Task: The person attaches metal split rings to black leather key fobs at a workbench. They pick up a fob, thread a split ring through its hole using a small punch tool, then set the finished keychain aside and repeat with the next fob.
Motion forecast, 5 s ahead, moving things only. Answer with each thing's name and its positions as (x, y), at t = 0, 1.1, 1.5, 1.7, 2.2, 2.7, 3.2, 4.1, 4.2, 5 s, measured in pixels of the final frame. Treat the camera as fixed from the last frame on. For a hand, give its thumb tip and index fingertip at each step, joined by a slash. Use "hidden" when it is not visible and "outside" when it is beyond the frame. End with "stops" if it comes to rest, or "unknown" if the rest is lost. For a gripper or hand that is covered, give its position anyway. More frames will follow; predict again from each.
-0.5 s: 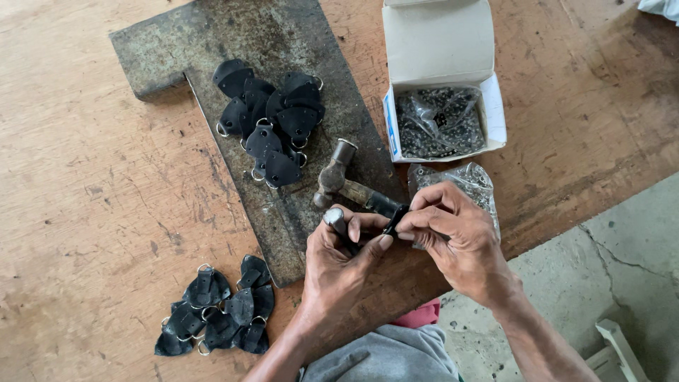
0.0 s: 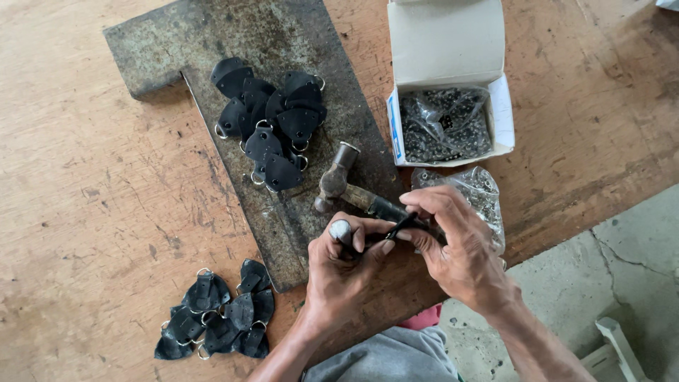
black leather key fob with metal ring: (401, 225) (358, 230) (352, 220) (349, 217) (345, 217) (340, 216) (340, 221) (331, 226) (328, 228) (338, 233)
steel punch tool: (344, 238) (309, 227) (305, 226) (304, 225) (304, 227) (299, 225) (299, 228) (305, 234) (302, 233) (304, 239)
left hand: (387, 243)/(362, 244) (357, 236)/(327, 228) (355, 230)/(323, 226) (353, 227)/(321, 227) (355, 229)/(322, 226) (352, 230)/(318, 232) (353, 234)/(318, 231) (359, 235)/(326, 236) (357, 236)/(324, 235) (356, 239)/(324, 241)
right hand: (401, 233)/(403, 205) (457, 107)/(454, 106) (461, 110)/(461, 109) (457, 116)/(456, 109) (375, 214)/(367, 216) (367, 221)/(358, 216) (366, 227)/(362, 220) (361, 224)/(362, 217) (359, 224)/(361, 216) (364, 224)/(368, 209)

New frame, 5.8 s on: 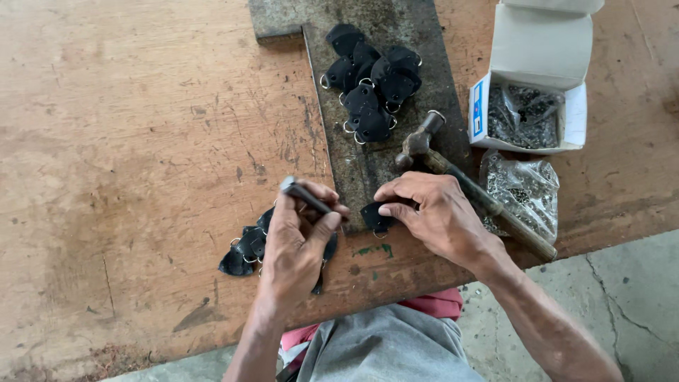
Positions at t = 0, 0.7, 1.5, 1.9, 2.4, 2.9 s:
steel punch tool: (311, 199) (365, 205) (394, 206) (397, 205) (356, 196) (303, 209)
ball-peen hammer with wooden handle: (472, 191) (472, 191) (570, 212) (490, 222) (479, 186) (470, 187)
left hand: (338, 217)/(327, 198) (380, 212)/(376, 200) (391, 215)/(392, 195) (392, 216)/(393, 197) (371, 207)/(365, 198) (317, 218)/(306, 209)
right hand: (380, 214)/(378, 195) (415, 181)/(424, 157) (562, 241)/(536, 229) (485, 249)/(480, 232) (450, 181)/(454, 145) (383, 219)/(393, 202)

